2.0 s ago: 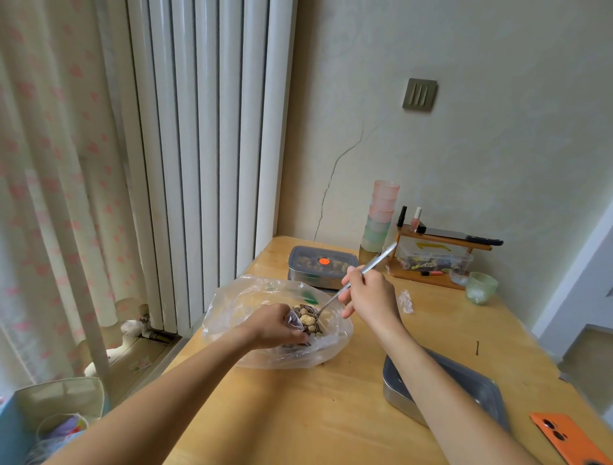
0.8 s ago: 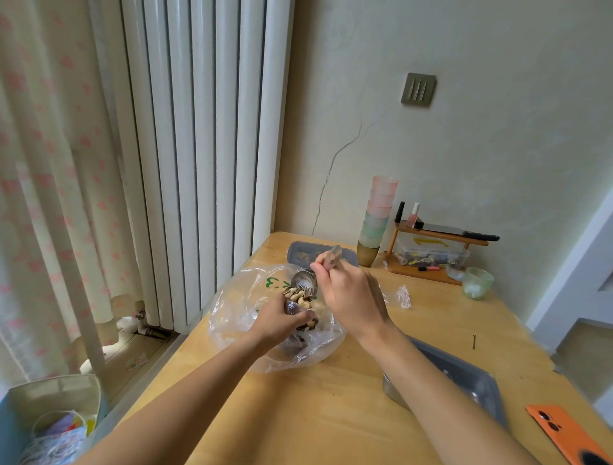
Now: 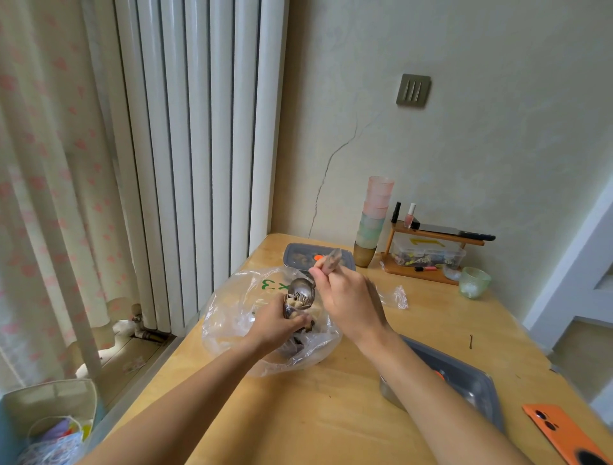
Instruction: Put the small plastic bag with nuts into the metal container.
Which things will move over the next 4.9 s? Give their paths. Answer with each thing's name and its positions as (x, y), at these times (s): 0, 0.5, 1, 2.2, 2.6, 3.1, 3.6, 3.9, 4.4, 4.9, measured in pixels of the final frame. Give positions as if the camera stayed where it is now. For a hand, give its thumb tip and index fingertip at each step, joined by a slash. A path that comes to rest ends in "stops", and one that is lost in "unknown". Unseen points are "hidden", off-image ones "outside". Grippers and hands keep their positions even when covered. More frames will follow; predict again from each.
large clear plastic bag: (268, 320) (268, 320) (268, 320) (272, 331) (284, 329) (293, 324) (275, 328) (274, 326) (272, 332) (272, 332)
long metal spoon: (317, 274) (316, 274) (314, 279) (332, 299) (335, 301) (349, 308) (351, 311) (355, 294) (333, 287) (298, 287)
small plastic bag with nuts: (292, 324) (293, 325) (291, 325) (273, 344) (288, 329) (296, 329) (269, 337) (269, 333) (278, 336) (284, 332)
left hand: (311, 317)/(297, 305) (310, 317)/(295, 304) (308, 312)/(287, 286) (261, 331)/(266, 331) (287, 303)/(280, 311) (297, 297)/(294, 302) (268, 320)/(253, 288) (273, 313)/(268, 283) (294, 330)/(266, 284) (301, 326)/(258, 287)
right hand: (316, 266)/(320, 273) (316, 266)/(320, 272) (313, 269)/(315, 273) (330, 285)/(333, 300) (333, 290)/(333, 310) (355, 295)/(349, 316) (367, 294)/(355, 305) (376, 279)/(358, 290) (346, 267)/(336, 287) (292, 280)/(299, 276)

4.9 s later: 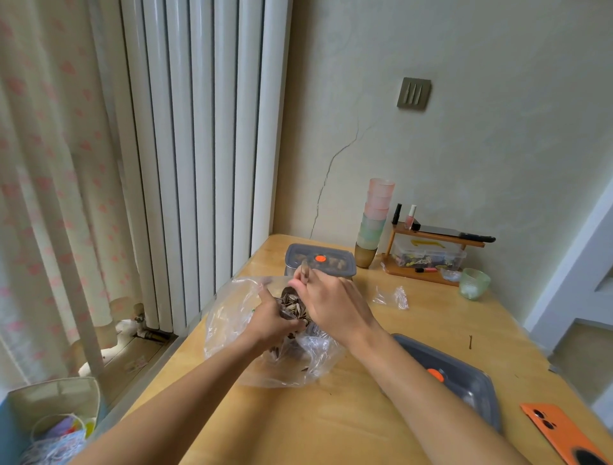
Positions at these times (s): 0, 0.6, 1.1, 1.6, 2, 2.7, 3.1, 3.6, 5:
large clear plastic bag: (274, 332) (274, 332) (274, 332) (287, 323) (301, 316) (283, 327) (274, 326) stops
long metal spoon: (300, 286) (305, 281) (322, 283) (341, 304) (342, 304) (351, 297) (325, 280) (287, 294) (330, 325)
small plastic bag with nuts: (285, 331) (285, 332) (281, 333) (284, 334) (302, 321) (274, 332) (275, 330) stops
left hand: (302, 325)/(260, 286) (303, 317)/(267, 283) (285, 315)/(279, 291) (286, 319)/(279, 322) (313, 292)/(307, 306) (284, 327)/(265, 284) (290, 321)/(269, 292) (291, 318)/(256, 281) (291, 326)/(283, 300)
right hand: (294, 278)/(301, 275) (303, 269)/(308, 266) (321, 271)/(324, 279) (343, 291)/(346, 302) (346, 294)/(346, 321) (367, 284)/(353, 295) (337, 262)/(328, 284) (286, 291)/(290, 290) (329, 321)/(319, 339)

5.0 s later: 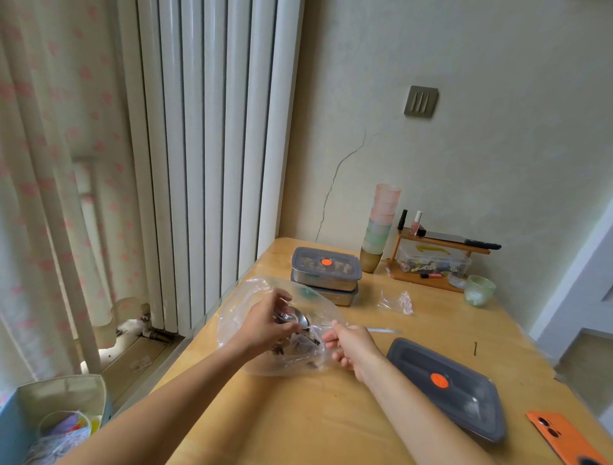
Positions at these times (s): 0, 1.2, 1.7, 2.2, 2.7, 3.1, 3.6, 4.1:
small plastic bag with nuts: (285, 331) (293, 326) (299, 331) (315, 339) (313, 335) (318, 342) (315, 344) (316, 347)
left hand: (297, 328)/(290, 302) (283, 325)/(289, 304) (301, 321)/(298, 318) (318, 319)/(317, 327) (314, 317)/(315, 320) (321, 326)/(322, 327) (319, 326)/(326, 327) (320, 329)/(320, 331)
right hand: (335, 323)/(324, 342) (307, 312)/(309, 318) (311, 315)/(311, 316) (328, 322)/(335, 316) (328, 321)/(328, 324) (334, 319)/(331, 328) (326, 326)/(324, 328) (329, 328)/(324, 328)

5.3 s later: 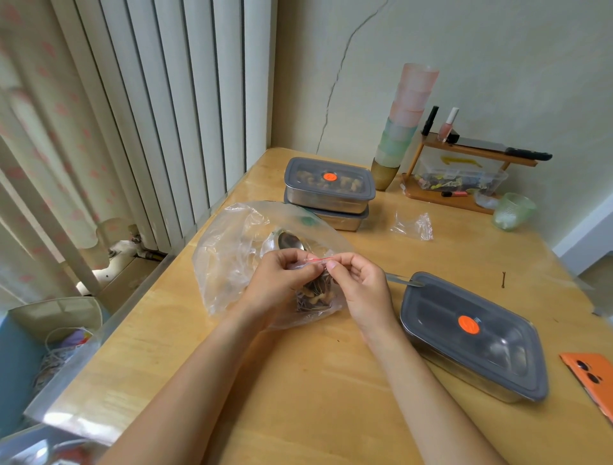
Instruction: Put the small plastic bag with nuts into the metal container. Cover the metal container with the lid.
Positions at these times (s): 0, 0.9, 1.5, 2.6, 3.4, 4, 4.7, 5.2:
small plastic bag with nuts: (314, 287) (316, 286) (315, 282) (318, 279) (323, 279) (380, 331) (326, 294) (341, 320)
rectangular metal container: (469, 340) (469, 340) (469, 340) (469, 340) (469, 340) (475, 364) (381, 364) (384, 368)
gray lid with orange valve: (468, 325) (468, 325) (468, 325) (468, 325) (468, 325) (477, 349) (386, 352) (391, 360)
left hand: (319, 267)/(320, 268) (322, 262)/(321, 268) (320, 260)/(319, 265) (318, 258)/(315, 262) (317, 254)/(315, 262) (393, 300)/(390, 309) (349, 257)/(332, 284) (404, 444)/(401, 314)
right hand: (330, 264)/(327, 266) (332, 261)/(330, 265) (333, 259)/(332, 264) (334, 258)/(332, 260) (349, 249)/(343, 255) (503, 313)/(528, 345) (418, 297)/(427, 313) (445, 293)/(454, 308)

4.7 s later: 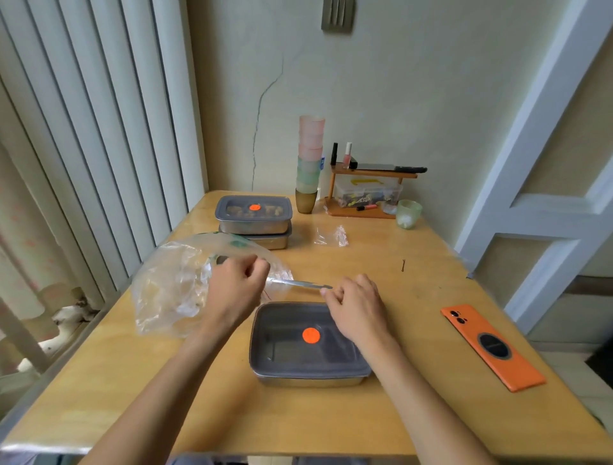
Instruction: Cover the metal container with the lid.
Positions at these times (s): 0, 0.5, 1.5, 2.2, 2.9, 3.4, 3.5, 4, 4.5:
small plastic bag with nuts: (247, 292) (262, 311) (291, 347) (284, 352) (280, 332) stops
gray lid with orange valve: (311, 336) (310, 337) (358, 285) (355, 285) (367, 283) stops
small empty zip bag: (331, 236) (331, 236) (331, 236) (331, 236) (331, 236) (331, 236) (331, 236) (330, 235) (283, 231)
left hand: (261, 261)/(250, 283) (313, 387)/(310, 298) (294, 311)/(299, 314) (290, 365)/(284, 316) (284, 333)/(280, 294) (252, 281)/(248, 271) (239, 285)/(240, 272) (247, 270)/(256, 270) (258, 256)/(262, 233)
right hand: (326, 286)/(337, 297) (341, 277)/(353, 288) (411, 282)/(394, 297) (405, 285)/(388, 298) (419, 282)/(404, 294) (378, 287)/(391, 279) (363, 275)/(370, 267) (334, 241)/(331, 236) (289, 231)/(285, 223)

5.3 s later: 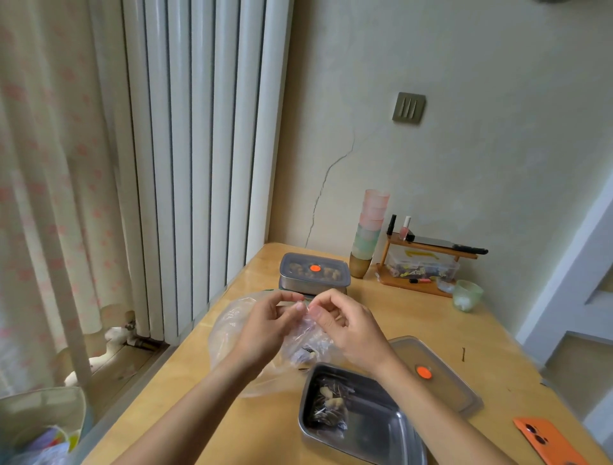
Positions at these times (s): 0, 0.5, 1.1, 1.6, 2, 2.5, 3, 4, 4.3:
large clear plastic bag: (266, 343) (266, 343) (266, 343) (266, 343) (266, 343) (263, 337) (281, 299) (276, 313) (263, 316)
long metal spoon: hidden hidden hidden (324, 335) (304, 316) (310, 315) (327, 285) (327, 305) (308, 294)
small empty zip bag: (306, 329) (306, 338) (296, 343) (281, 353) (285, 355) hidden hidden hidden hidden
left hand: (303, 304)/(305, 301) (305, 307)/(314, 313) (309, 350)/(301, 345) (283, 356)/(281, 342) (291, 361)/(287, 350) (263, 339)/(262, 323) (236, 288)/(237, 280) (220, 313)/(222, 308) (235, 311)/(234, 307)
right hand: (309, 308)/(312, 312) (306, 335)/(304, 334) (341, 330)/(320, 329) (360, 347)/(361, 339) (307, 304)/(308, 303) (304, 311)/(311, 327) (333, 279)/(342, 290) (331, 299)/(333, 315) (305, 290)/(310, 317)

